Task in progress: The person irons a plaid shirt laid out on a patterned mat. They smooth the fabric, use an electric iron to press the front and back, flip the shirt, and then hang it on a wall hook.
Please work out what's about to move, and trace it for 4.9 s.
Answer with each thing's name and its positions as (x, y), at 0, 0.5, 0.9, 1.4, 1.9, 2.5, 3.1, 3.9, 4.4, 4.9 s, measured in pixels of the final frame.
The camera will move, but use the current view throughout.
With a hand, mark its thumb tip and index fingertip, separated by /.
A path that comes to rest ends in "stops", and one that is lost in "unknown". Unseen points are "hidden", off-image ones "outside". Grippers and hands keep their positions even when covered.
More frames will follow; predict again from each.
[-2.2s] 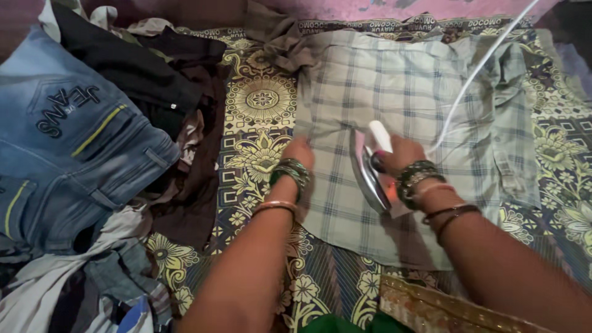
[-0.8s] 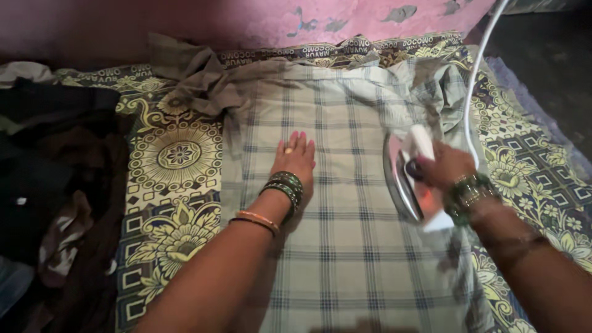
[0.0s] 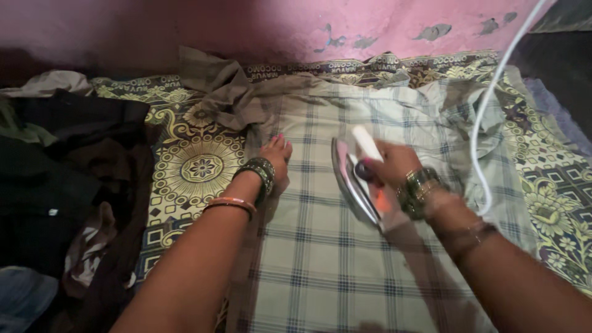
white electric iron: (364, 179) (334, 216) (303, 165) (328, 202) (418, 167) (426, 144) (397, 213) (436, 226) (410, 140) (345, 165)
grey-green plaid shirt: (370, 217) (372, 181) (372, 189) (376, 183) (365, 195) stops
left hand: (278, 175)/(288, 145) (273, 133)/(274, 118) (258, 140)/(267, 130) (254, 139)/(261, 134) (283, 146)/(285, 137) (313, 177)/(300, 141) (321, 186)/(311, 162) (314, 196)/(303, 173) (306, 178)/(293, 143) (305, 181)/(292, 136)
right hand: (365, 163)/(367, 151) (334, 203)/(331, 179) (298, 146)/(305, 136) (326, 191)/(329, 164) (421, 149)/(428, 149) (429, 124)/(443, 124) (401, 194)/(407, 177) (440, 209)/(446, 201) (410, 122)/(420, 119) (349, 148)/(351, 133)

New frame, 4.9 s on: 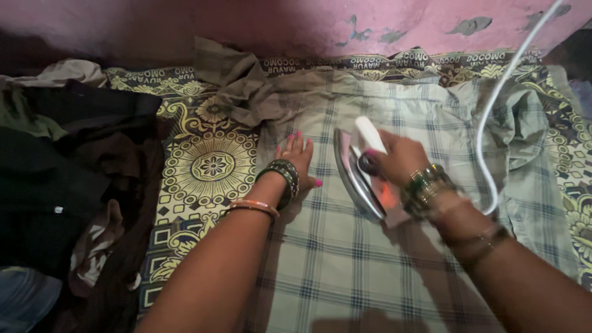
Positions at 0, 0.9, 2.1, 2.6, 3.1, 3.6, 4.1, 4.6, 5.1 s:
white electric iron: (365, 171) (327, 246) (458, 150) (378, 172) (448, 158) (388, 115) (439, 145) (514, 174) outside
left hand: (320, 185)/(309, 137) (283, 185)/(291, 166) (311, 171)/(308, 136) (317, 172)/(315, 130) (318, 177)/(315, 132) (318, 176)/(315, 122) (315, 172)/(315, 121) (388, 188)/(388, 149) (495, 236)/(506, 193)
right hand: (370, 154)/(373, 138) (328, 233)/(330, 204) (465, 133)/(475, 132) (386, 153)/(390, 131) (454, 138)/(462, 128) (399, 103)/(394, 92) (447, 126)/(449, 116) (543, 180)/(559, 166) outside

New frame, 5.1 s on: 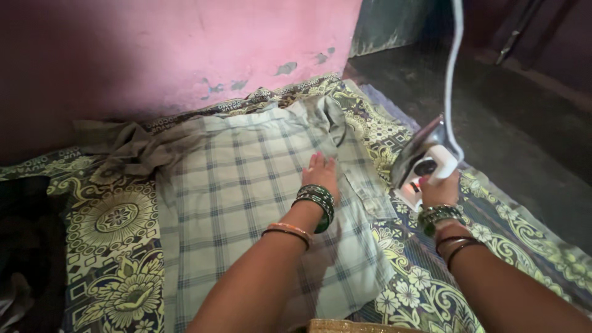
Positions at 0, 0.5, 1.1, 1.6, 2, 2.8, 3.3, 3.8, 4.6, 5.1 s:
white electric iron: (425, 165) (426, 178) (428, 186) (430, 192) (420, 203) stops
grey-green plaid shirt: (264, 203) (264, 203) (264, 203) (264, 203) (264, 203) (274, 210) (270, 215) (282, 232) (272, 234) (266, 215)
left hand: (332, 185)/(329, 158) (335, 186)/(334, 161) (339, 188)/(337, 162) (336, 191)/(330, 162) (320, 183)/(316, 159) (204, 195)/(200, 186) (180, 201)/(178, 200) (192, 239)/(183, 229) (225, 164)/(227, 158) (231, 142)/(231, 142)
right hand: (424, 176)/(437, 156) (419, 190)/(433, 186) (423, 193)/(453, 195) (424, 203)/(458, 208) (348, 215)/(363, 192) (337, 189)/(336, 184) (348, 205)/(340, 189) (372, 244)/(370, 243) (274, 205)/(274, 178) (271, 211)/(271, 182)

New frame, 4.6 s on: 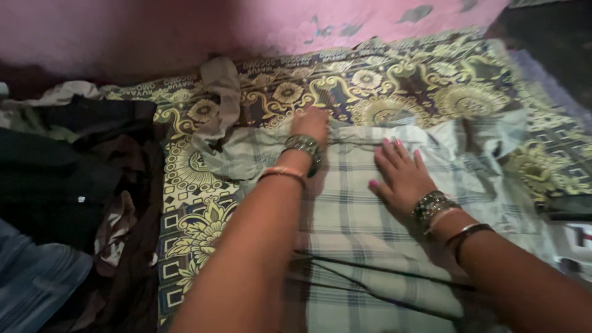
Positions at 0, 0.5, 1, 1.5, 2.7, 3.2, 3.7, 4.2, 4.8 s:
grey-green plaid shirt: (365, 217) (364, 195) (357, 187) (352, 188) (367, 181) (357, 182) (361, 195) stops
left hand: (322, 123)/(325, 116) (334, 98)/(332, 98) (332, 118)/(332, 101) (312, 141)/(304, 122) (370, 107)/(376, 93) (307, 141)/(289, 115) (345, 160)/(329, 133) (371, 156)/(350, 123) (555, 233)/(544, 165)
right hand: (373, 183)/(378, 152) (369, 190)/(375, 156) (369, 190)/(373, 157) (380, 162)/(380, 145) (370, 171)/(378, 140) (402, 147)/(424, 131) (367, 171)/(381, 146) (397, 174)/(419, 146) (588, 252)/outside

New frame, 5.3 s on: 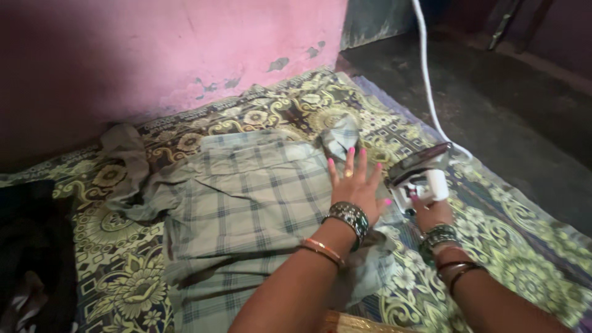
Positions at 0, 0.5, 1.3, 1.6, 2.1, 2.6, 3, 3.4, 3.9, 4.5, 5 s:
white electric iron: (421, 179) (344, 140) (271, 159) (251, 161) (283, 150) (258, 154) (281, 155) (241, 161) (322, 154) (398, 129) (432, 141)
left hand: (388, 203)/(379, 164) (278, 181)/(260, 156) (208, 186)/(197, 170) (209, 193)/(197, 170) (209, 193)/(198, 172) (207, 194)/(199, 173) (208, 192)/(199, 172) (207, 195)/(198, 171) (217, 186)/(208, 174) (278, 178)/(277, 163) (292, 191)/(293, 176)
right hand: (414, 197)/(432, 191) (356, 135)/(353, 116) (266, 152)/(256, 140) (246, 156)/(238, 141) (279, 142)/(274, 128) (253, 144)/(250, 125) (275, 147)/(269, 130) (239, 150)/(234, 133) (324, 141)/(329, 127) (411, 128)/(415, 118) (443, 146)/(463, 140)

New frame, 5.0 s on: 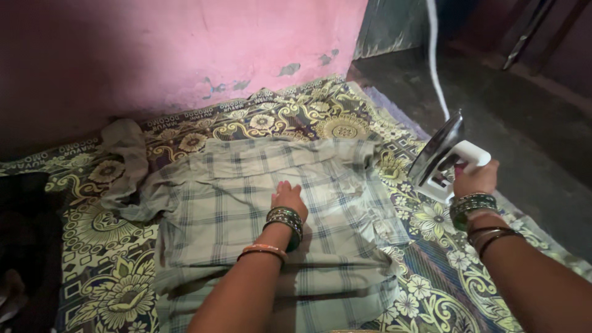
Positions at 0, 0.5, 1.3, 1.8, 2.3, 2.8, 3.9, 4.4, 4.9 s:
white electric iron: (446, 162) (442, 181) (419, 192) stops
grey-green plaid shirt: (273, 227) (273, 227) (273, 227) (284, 217) (277, 232) (283, 248) (271, 250) (276, 248) (278, 243)
left hand: (297, 202)/(298, 187) (303, 200)/(302, 182) (277, 187)/(273, 166) (231, 185)/(227, 164) (241, 195)/(238, 186) (247, 198)/(246, 197) (241, 212)/(238, 204) (244, 213)/(244, 203) (243, 215)/(245, 203)
right hand: (457, 168)/(479, 163) (442, 195)/(467, 189) (317, 194)/(326, 167) (290, 192)/(294, 163) (282, 204)/(288, 200) (277, 205)/(286, 193) (278, 238)/(283, 213) (277, 228)/(282, 207) (277, 231)/(284, 212)

